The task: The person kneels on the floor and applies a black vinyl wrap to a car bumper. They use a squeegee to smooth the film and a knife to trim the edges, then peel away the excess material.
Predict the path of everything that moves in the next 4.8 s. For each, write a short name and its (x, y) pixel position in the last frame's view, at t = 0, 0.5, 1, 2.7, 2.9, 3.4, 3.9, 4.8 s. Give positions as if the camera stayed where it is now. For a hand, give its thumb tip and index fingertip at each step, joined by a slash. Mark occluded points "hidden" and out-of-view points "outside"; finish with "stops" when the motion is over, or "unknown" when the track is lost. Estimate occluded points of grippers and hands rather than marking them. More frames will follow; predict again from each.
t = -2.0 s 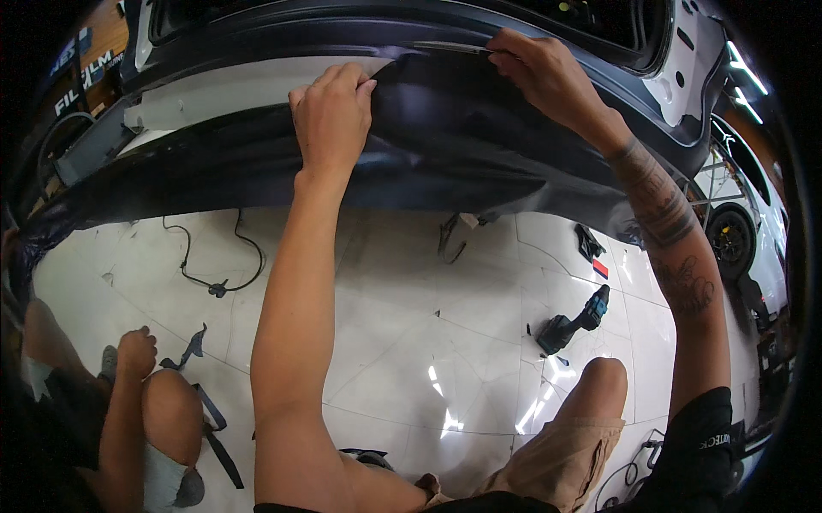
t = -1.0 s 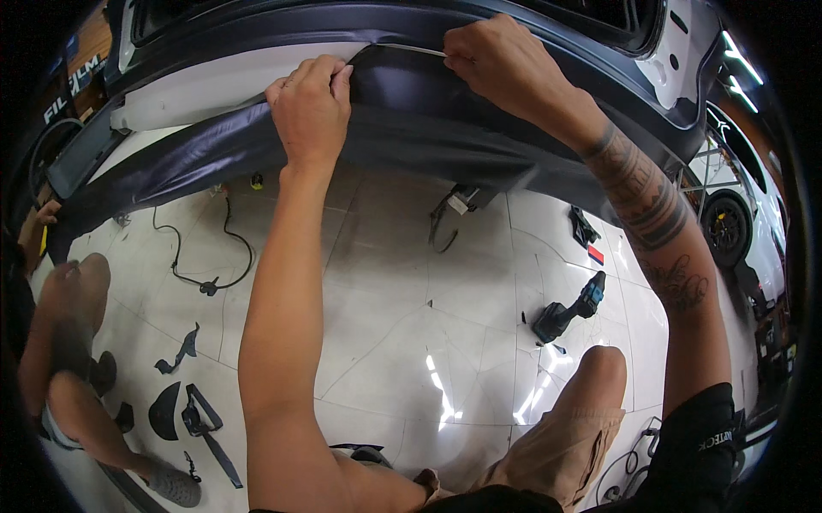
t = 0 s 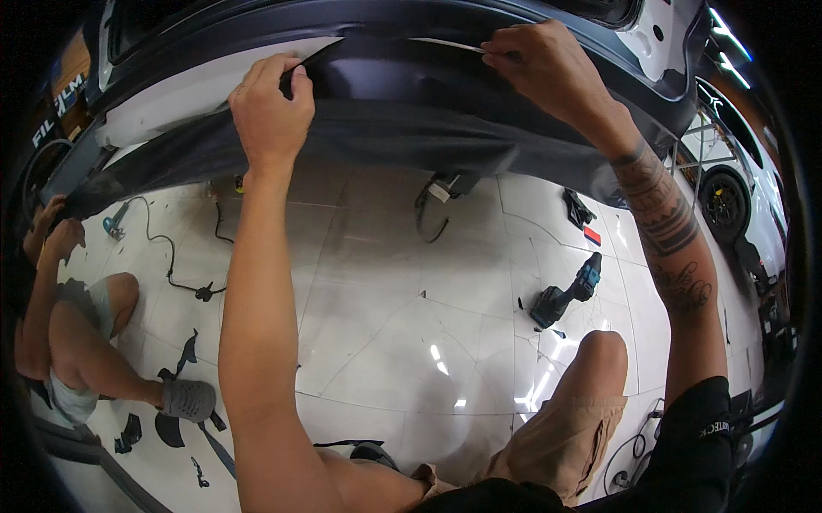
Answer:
slim silver utility knife: (460, 46) (514, 57) (550, 73) hidden hidden hidden hidden (659, 143)
long black vinyl wrap strip: (321, 118) (327, 116) (546, 112) stops
left hand: (300, 69)/(296, 58) (284, 62)/(263, 22) (357, 204)/(355, 201) (340, 267)/(334, 266) (342, 264)/(335, 264) (571, 224)/(574, 202) (610, 179)/(626, 138) (636, 187)/(653, 157)
right hand: (490, 56)/(485, 44) (544, 74)/(539, 65) (576, 89)/(572, 83) (645, 139)/(641, 133) (647, 140)/(643, 135) (646, 135)/(647, 135) (651, 112)/(652, 116) (674, 153)/(668, 160)

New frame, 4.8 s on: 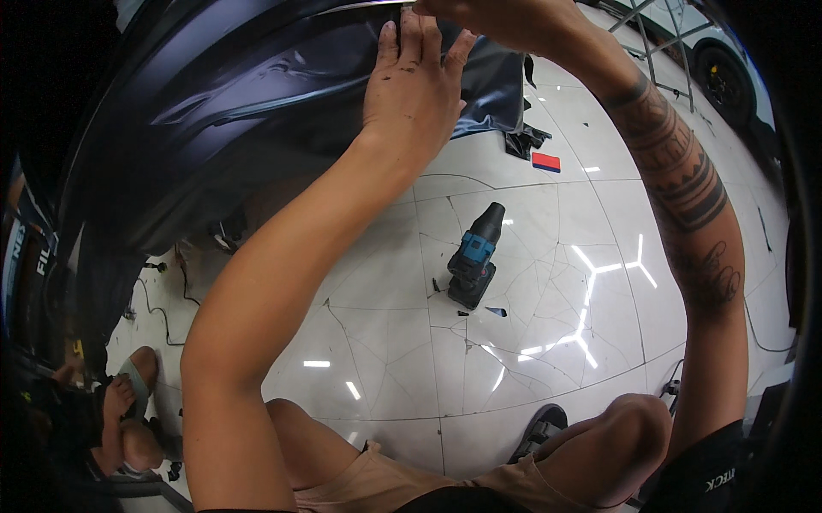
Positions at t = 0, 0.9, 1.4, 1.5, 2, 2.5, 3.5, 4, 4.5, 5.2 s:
slim silver utility knife: (389, 4) hidden hidden hidden hidden hidden (537, 13) (533, 19) (534, 31) (520, 50)
left hand: (459, 92)/(456, 25) (506, 52)/(523, 15) (534, 51)/(541, 12) (536, 50)/(543, 11) (540, 61)/(541, 31) (524, 62)/(529, 41) unknown
right hand: outside/(446, 13) (510, 3)/(512, 4) outside outside outside (555, 5)/(551, 7) (555, 18)/(553, 23) (550, 26)/(546, 30) (545, 40)/(539, 41) (534, 58)/(526, 56)

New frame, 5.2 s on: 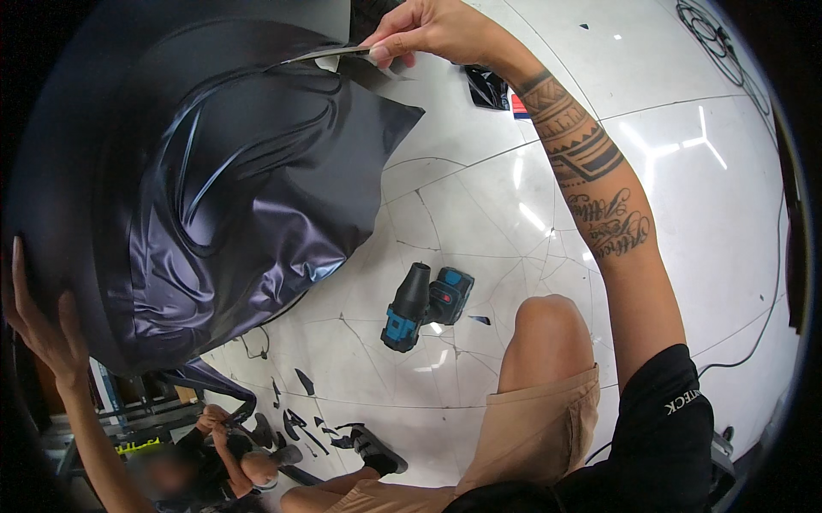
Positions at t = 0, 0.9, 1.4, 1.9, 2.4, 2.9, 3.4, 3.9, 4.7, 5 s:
slim silver utility knife: (344, 51) (366, 67) (369, 72) (375, 43) (402, 14) (406, 42) (361, 56) (383, 26) (396, 38) (323, 10)
long black vinyl wrap strip: (152, 341) (152, 341) (152, 341) (152, 341) (152, 341) (152, 341) (152, 341) (152, 341) (152, 341) (171, 341)
right hand: (375, 47)/(365, 48) (392, 74)/(387, 73) (398, 75)/(395, 78) (384, 50)/(373, 56) (399, 53)/(392, 48) (388, 90)/(411, 90) (362, 102)/(388, 102) (356, 74)/(374, 65) (336, 81)/(352, 78) (367, 76)/(354, 80)

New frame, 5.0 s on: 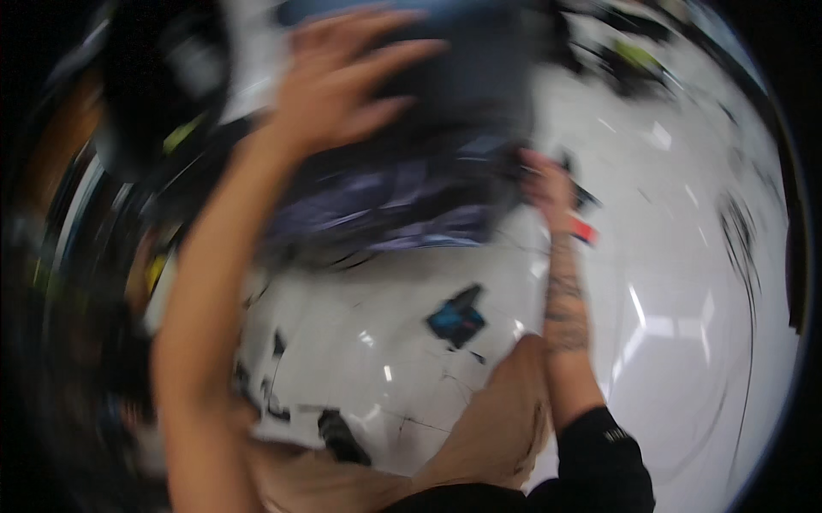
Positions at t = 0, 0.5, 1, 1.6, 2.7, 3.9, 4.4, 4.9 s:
slim silver utility knife: (565, 129) (553, 53) (237, 78) (266, 61) (251, 71) (248, 70) (255, 68) (254, 61)
long black vinyl wrap strip: (261, 220) (243, 232) (249, 214) (239, 227) (230, 237) (233, 251) (241, 267) (249, 269)
left hand: (394, 95)/(431, 48) (194, 257)/(191, 249) (204, 223)/(195, 215) (209, 254)/(210, 257) (218, 271)/(219, 276) (229, 295)/(230, 300) (233, 307)/(235, 310) (238, 315)/(242, 319)
right hand: (537, 159)/(526, 155) (557, 90)/(549, 95) (249, 94)/(272, 98) (276, 72)/(291, 82) (261, 79)/(278, 90) (258, 80)/(277, 88) (266, 75)/(283, 85) (264, 80)/(281, 83)

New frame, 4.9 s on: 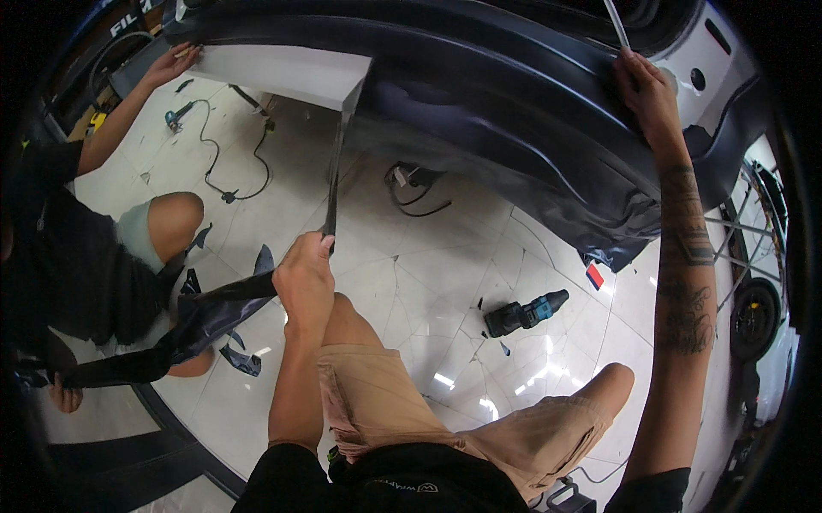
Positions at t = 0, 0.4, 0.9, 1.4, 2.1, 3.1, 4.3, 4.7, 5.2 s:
long black vinyl wrap strip: (337, 173) (348, 199) (342, 242) (357, 257) (373, 280) (400, 324) (413, 325) (407, 384) (448, 448)
left hand: (320, 241)/(315, 248) (342, 283)/(335, 288) (330, 281)/(318, 290) (350, 287)/(340, 301) (361, 336)/(352, 343) (379, 413)/(379, 405) (411, 461)/(404, 459) (420, 500)/(415, 499) outside
right hand: (616, 50)/(601, 54) (617, 50)/(605, 55) (624, 48)/(615, 56) (603, 29)/(600, 47) (600, 31)/(601, 50) (598, 29)/(597, 47) (599, 63)/(599, 84) (540, 37)/(534, 35) (535, 33)/(516, 36)

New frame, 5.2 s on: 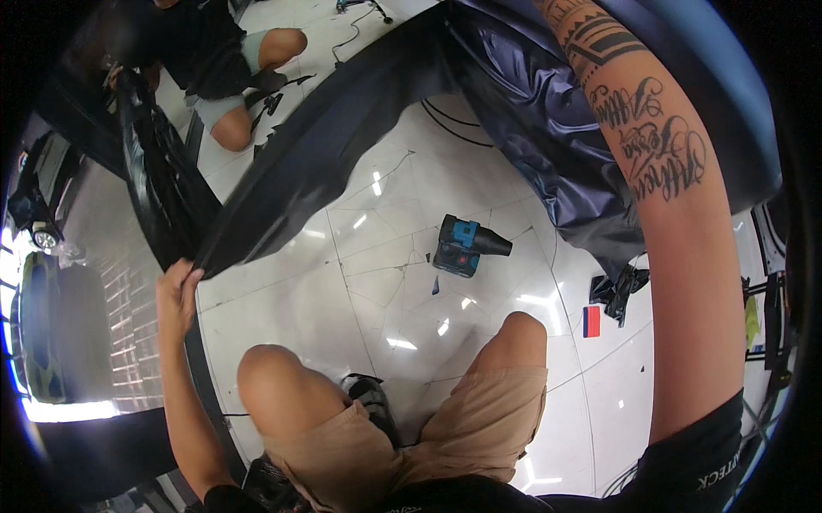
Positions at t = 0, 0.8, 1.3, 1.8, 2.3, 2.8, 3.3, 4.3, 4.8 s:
slim silver utility knife: hidden (365, 93) (499, 148) (513, 222) (477, 295) (501, 317) (670, 181) (661, 217) (670, 232)
long black vinyl wrap strip: (263, 205) (261, 217) (278, 224) (306, 231) (361, 230) (357, 160) (380, 153) (478, 122) (434, 196)
left hand: (197, 272)/(193, 273) (149, 284)/(152, 277) (136, 274)/(140, 268) (148, 248)/(153, 209) (158, 117)/(178, 63) (610, 227)/(599, 213) (613, 235)/(597, 223) (615, 263)/(600, 257) (617, 274)/(602, 266)
right hand: outside (402, 107)/(404, 72) (532, 152)/(543, 147) (544, 230)/(549, 231) (516, 304)/(525, 303) (533, 320)/(543, 296) (653, 188)/(637, 212) (638, 213)/(628, 234) (643, 225)/(636, 249)

